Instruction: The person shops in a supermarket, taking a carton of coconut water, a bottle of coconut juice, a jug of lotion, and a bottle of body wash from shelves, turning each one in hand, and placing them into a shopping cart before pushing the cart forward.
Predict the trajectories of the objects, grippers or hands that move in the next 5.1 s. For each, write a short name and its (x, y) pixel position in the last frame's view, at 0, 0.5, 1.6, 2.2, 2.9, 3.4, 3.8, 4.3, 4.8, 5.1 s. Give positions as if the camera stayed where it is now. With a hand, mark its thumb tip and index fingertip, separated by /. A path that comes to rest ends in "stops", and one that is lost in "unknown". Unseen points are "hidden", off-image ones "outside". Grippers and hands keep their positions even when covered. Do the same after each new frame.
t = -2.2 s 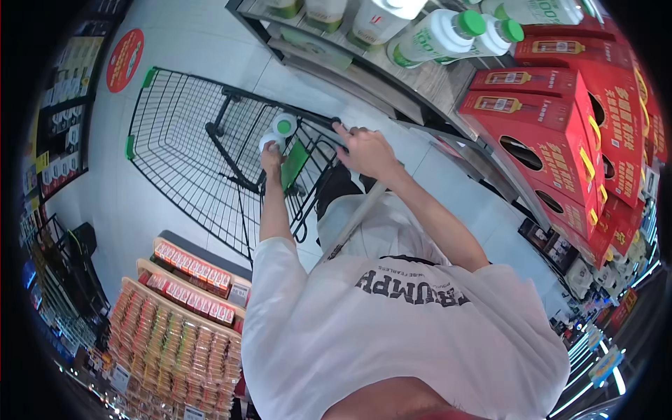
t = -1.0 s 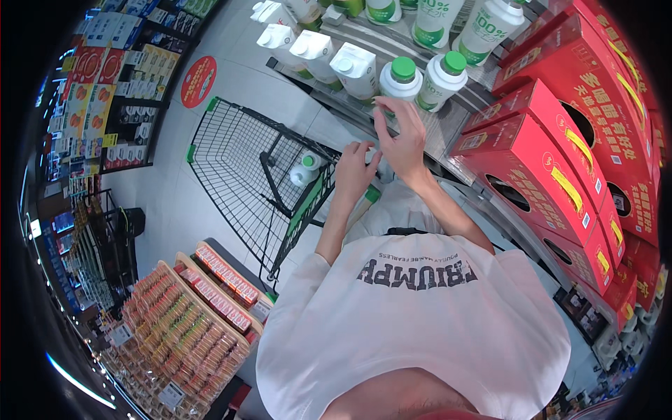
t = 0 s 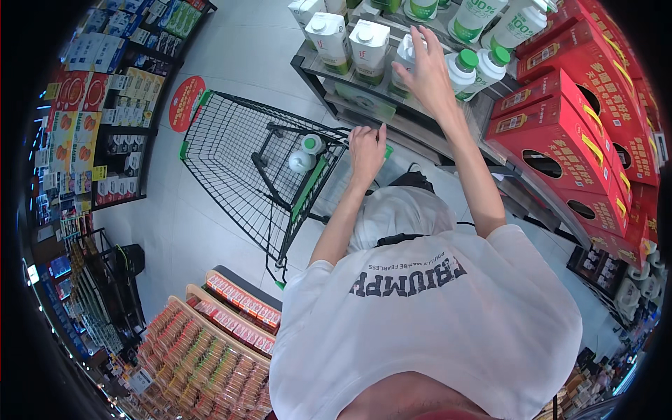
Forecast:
black wire shopping cart with green trim: (268, 173) (271, 173) (276, 175) (280, 159) (307, 150) (307, 150) (307, 150) (289, 168) (262, 153) (241, 135)
white coconut juice bottle with green cap: (311, 145) (311, 145) (333, 145) (355, 120) (493, 126) (485, 116) (496, 112) stops
left hand: (384, 129)/(377, 137) (388, 182)/(375, 176) (396, 217)/(380, 207) (397, 190)/(391, 178) (475, 169)/(474, 152) (477, 159)/(477, 138) (473, 160)/(474, 146) (302, 273)/(294, 287) (247, 263)/(252, 271) (200, 244)/(205, 251)
right hand: (398, 61)/(416, 28) (404, 60)/(418, 29) (336, 150)/(332, 138) (380, 117)/(370, 99) (512, 130)/(511, 114) (514, 120)/(516, 104) (515, 111)/(521, 98) (380, 158)/(358, 146) (354, 170)/(346, 159) (319, 179)/(321, 164)

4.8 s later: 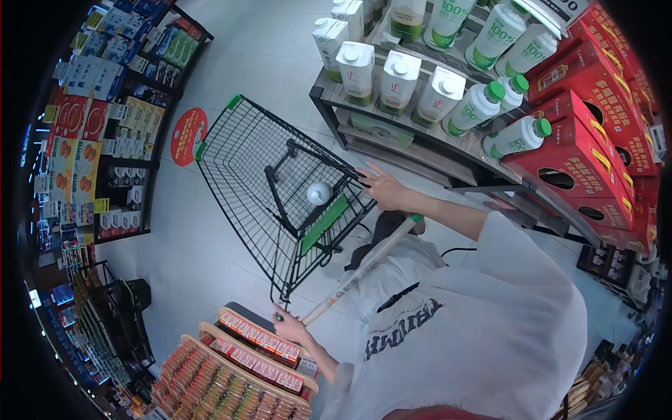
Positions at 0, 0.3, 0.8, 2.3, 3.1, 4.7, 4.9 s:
black wire shopping cart with green trim: (286, 191) (262, 172) (258, 118) (299, 44) (317, 15) outside outside
left hand: (276, 303)/(280, 311) (222, 286)/(226, 292) (201, 192)/(193, 188) (286, 57)/(281, 65) (304, 15)/(299, 23) (348, 1)/(343, 2) (362, 16)/(373, 23)
right hand: (379, 203)/(370, 193) (344, 214)/(345, 198) (310, 177)/(310, 159) (314, 78)/(320, 72) outside (388, 4)/(401, 3) (387, 27)/(411, 22)

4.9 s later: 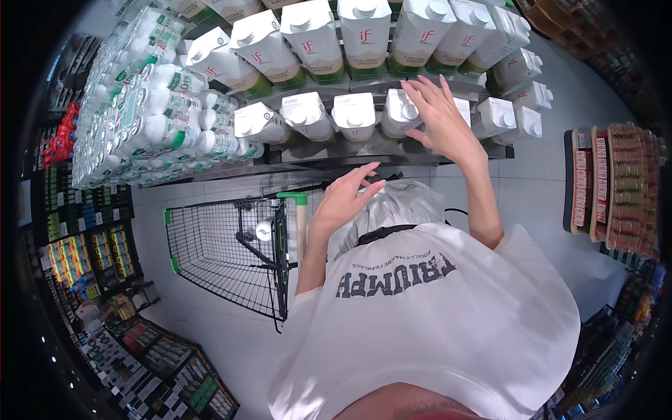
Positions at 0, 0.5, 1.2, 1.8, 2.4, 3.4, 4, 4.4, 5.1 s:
white and green 'if' coconut water carton: (400, 113) (389, 144) (385, 189) (358, 238) (358, 241) (345, 251) (342, 237) (337, 238) (307, 248)
left hand: (380, 183)/(372, 162) (390, 162)/(369, 131) (405, 262)/(398, 215) (349, 278)/(356, 259) (338, 264)/(349, 257) (316, 276)/(367, 267) (313, 267)/(354, 253) (310, 265)/(348, 250) (347, 272)/(293, 242)
right hand: (412, 127)/(408, 82) (411, 157)/(398, 128) (417, 152)/(356, 82) (376, 173)/(310, 191) (389, 183)/(324, 191) (375, 183)/(315, 201) (352, 176)/(327, 175) (345, 179)/(322, 182) (289, 310)/(260, 245)

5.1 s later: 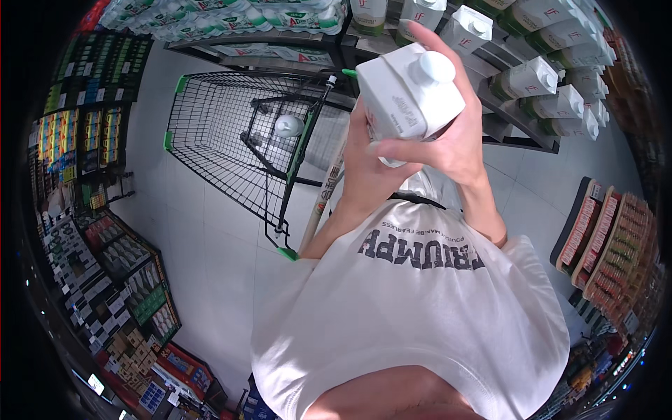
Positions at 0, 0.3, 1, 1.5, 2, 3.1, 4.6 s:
white and green 'if' coconut water carton: (407, 100) (282, 167) (252, 130) (269, 88) (293, 100) (293, 107) (348, 53)
left hand: (421, 159)/(373, 100) (336, 174)/(304, 133) (293, 146)/(212, 105) (270, 100)/(240, 76) (292, 118)/(289, 96) (305, 118)/(289, 101) (478, 101)/(479, 84)
right hand: (379, 146)/(410, 32) (312, 206)/(244, 140) (259, 167)/(245, 93) (348, 109)/(357, 82) (345, 118)/(345, 89) (341, 123)/(345, 100) (500, 46)/(501, 43)

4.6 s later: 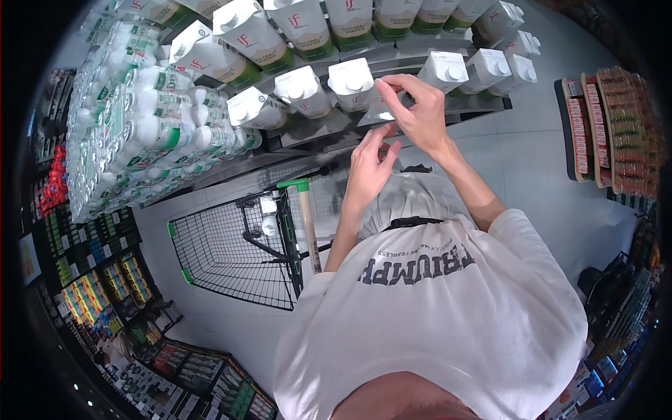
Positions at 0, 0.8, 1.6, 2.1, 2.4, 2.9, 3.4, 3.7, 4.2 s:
white and green 'if' coconut water carton: (352, 86) (440, 106) (496, 128) (497, 113) (496, 102) (475, 93) (496, 106) (515, 98) (485, 95)
left hand: (399, 145)/(392, 125) (428, 139)/(405, 92) (487, 193)/(462, 140) (485, 177)/(461, 124) (483, 196)/(440, 96) (483, 176)/(442, 108) (490, 181)/(479, 132) (494, 175)/(465, 112) (479, 180)/(484, 136)
right hand: (382, 87)/(382, 81) (446, 121)/(437, 75) (531, 120)/(435, 51) (540, 115)/(479, 47) (536, 95)/(478, 25) (513, 72)/(462, 17) (520, 87)/(447, 45) (543, 95)/(482, 28) (508, 87)/(446, 28)

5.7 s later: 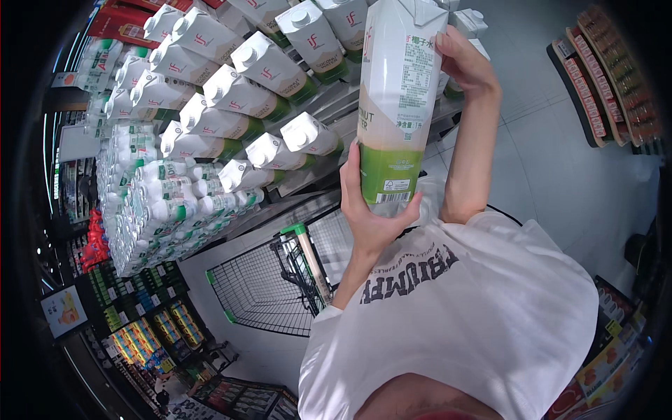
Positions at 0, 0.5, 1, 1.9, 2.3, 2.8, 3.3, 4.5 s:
black wire shopping cart with green trim: (268, 286) (268, 286) (268, 286) (263, 295) (265, 285) (256, 283) (255, 290) (234, 295)
white and green 'if' coconut water carton: (397, 103) (319, 161) (251, 300) (225, 290) (262, 257) (265, 250) (252, 259) (252, 259)
left hand: (416, 195)/(351, 145) (364, 252)/(307, 207) (342, 288)/(281, 269) (261, 280)/(243, 282) (288, 250)/(273, 254) (291, 242)/(276, 243) (275, 293)/(272, 298) (260, 343)/(265, 347)
right hand: (430, 32)/(402, 42) (387, 154)/(300, 90) (336, 271)/(283, 278) (311, 254)/(300, 248) (320, 255)/(314, 248) (313, 249)/(311, 243) (303, 260)/(299, 254) (250, 295)/(237, 277)

